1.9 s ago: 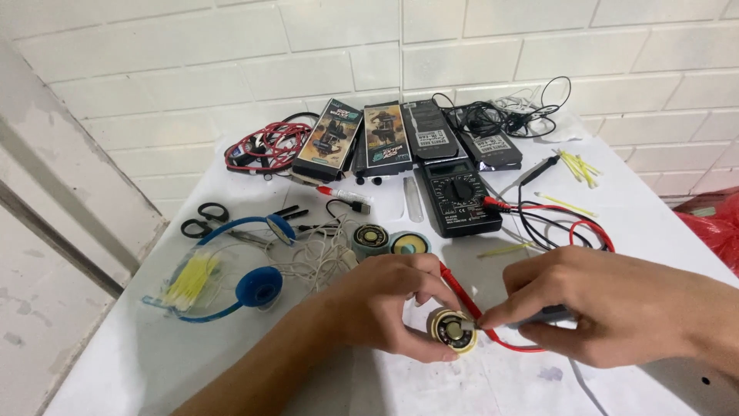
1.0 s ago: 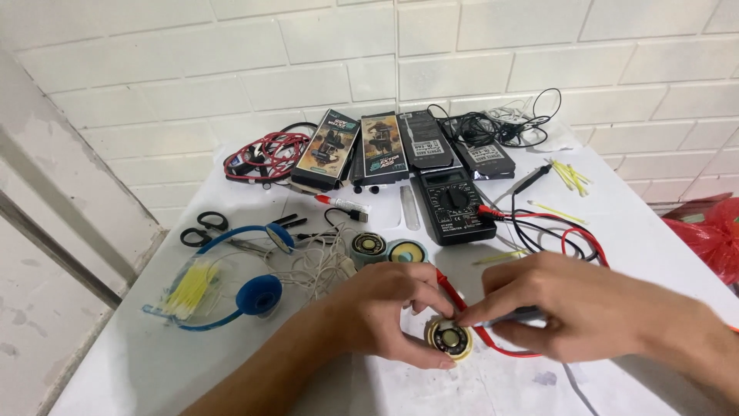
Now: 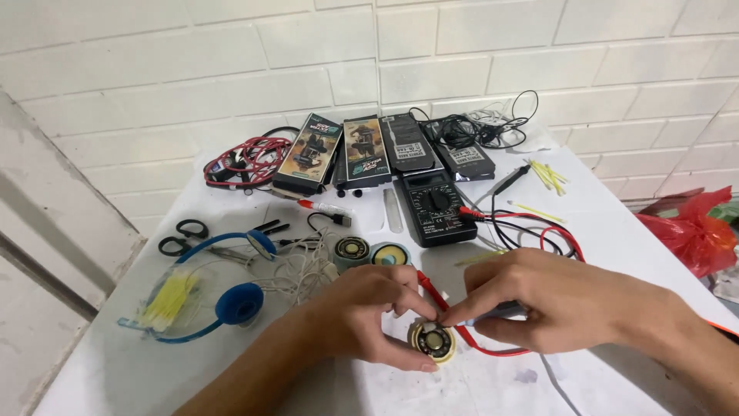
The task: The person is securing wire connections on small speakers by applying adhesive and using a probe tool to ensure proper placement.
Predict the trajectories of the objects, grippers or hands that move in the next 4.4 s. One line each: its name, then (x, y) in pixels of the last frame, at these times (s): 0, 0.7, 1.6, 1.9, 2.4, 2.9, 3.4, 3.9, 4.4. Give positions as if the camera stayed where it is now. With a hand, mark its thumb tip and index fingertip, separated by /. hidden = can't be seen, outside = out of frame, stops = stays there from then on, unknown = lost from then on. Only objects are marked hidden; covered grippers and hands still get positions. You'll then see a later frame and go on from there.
gray-handled brush tool: (497, 312) (498, 319) (494, 312) (496, 320) (509, 325) (501, 310) (498, 329) (502, 308) (507, 324)
right hand: (480, 322)/(440, 336) (472, 333)/(436, 341) (476, 325)/(439, 335) (467, 338)/(431, 344) (490, 340)/(454, 356) (481, 323)/(440, 335) (477, 347)/(438, 357) (480, 320)/(443, 331) (484, 343)/(450, 358)

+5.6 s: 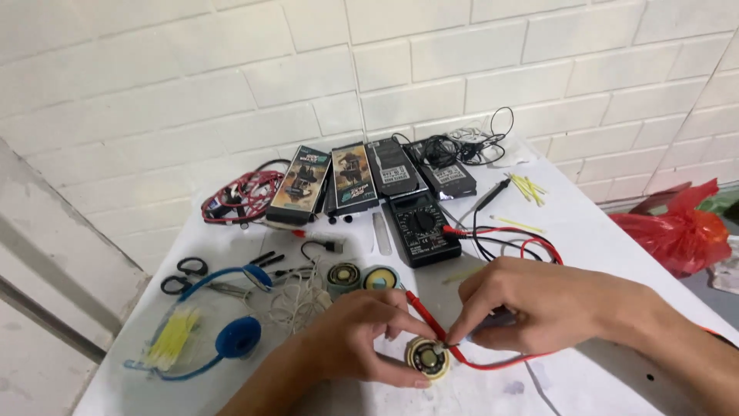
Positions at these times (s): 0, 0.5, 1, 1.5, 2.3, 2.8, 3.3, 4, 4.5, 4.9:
gray-handled brush tool: (493, 320) (480, 341) (489, 321) (492, 342) (494, 327) (484, 345) (497, 335) (484, 325) (486, 339) (500, 323)
left hand: (423, 386)/(430, 337) (421, 390)/(419, 335) (422, 390)/(430, 337) (419, 392)/(422, 341) (421, 391)/(429, 339) (418, 390)/(416, 344) (419, 390)/(431, 343) (420, 389)/(431, 343) (422, 389)/(429, 344) (423, 389)/(423, 352)
right hand: (473, 341)/(445, 356) (453, 357)/(421, 371) (466, 340)/(438, 353) (467, 366)/(439, 379) (474, 343)/(439, 362) (460, 358)/(420, 375) (469, 362)/(446, 378) (465, 338)/(441, 354) (463, 358)/(445, 373) (483, 341)/(459, 356)

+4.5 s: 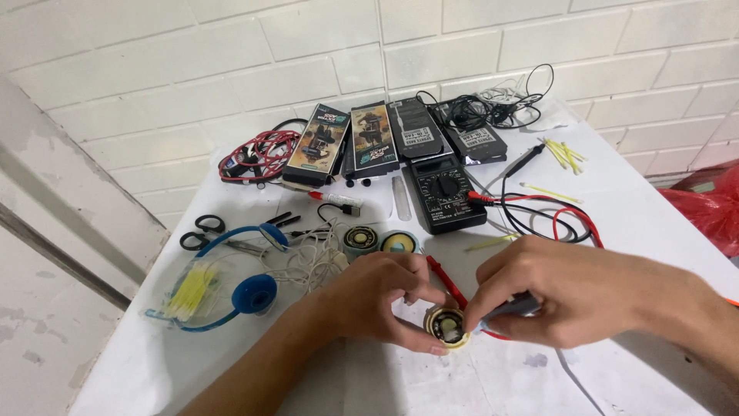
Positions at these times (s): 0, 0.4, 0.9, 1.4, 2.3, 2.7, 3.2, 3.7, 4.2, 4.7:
gray-handled brush tool: (510, 309) (527, 293) (501, 301) (519, 309) (497, 303) (517, 306) (506, 293) (513, 308) (509, 292) (516, 306)
left hand: (437, 354)/(447, 311) (438, 354)/(440, 318) (437, 358)/(430, 311) (439, 355)/(454, 309) (436, 356)/(444, 315) stops
right hand: (484, 326)/(464, 340) (506, 310)/(479, 324) (478, 317)/(450, 328) (494, 330)/(476, 343) (479, 319)/(449, 329) (492, 329)/(470, 339) (482, 309)/(460, 321) (486, 328)/(465, 340) (486, 308)/(461, 318) (492, 329)/(468, 341)

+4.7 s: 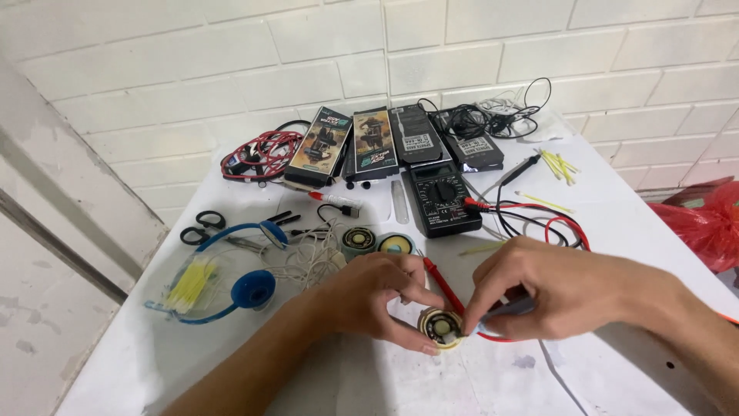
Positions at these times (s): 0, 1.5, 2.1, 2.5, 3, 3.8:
gray-handled brush tool: (508, 309) (493, 303) (511, 289) (495, 308) (520, 285) (514, 308)
right hand: (484, 329)/(461, 341) (470, 317)/(442, 328) (488, 304)/(468, 316) (467, 326)/(445, 337) (500, 301)/(481, 311) (494, 324)/(470, 336)

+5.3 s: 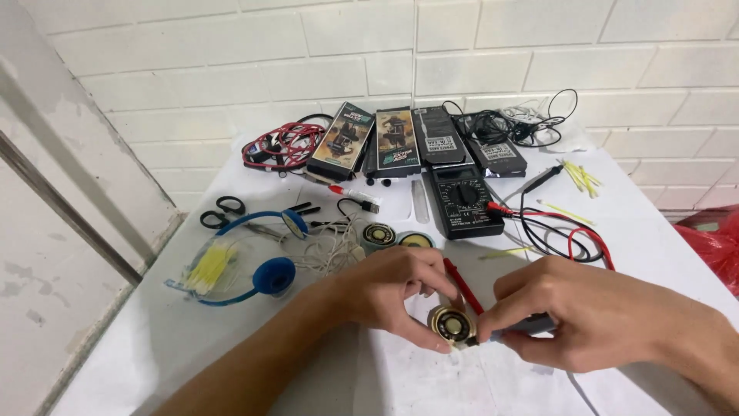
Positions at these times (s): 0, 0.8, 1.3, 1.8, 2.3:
left hand: (441, 353)/(463, 308) (434, 366)/(458, 305) (438, 366)/(447, 315) (427, 358)/(468, 311) (422, 365)/(449, 305)

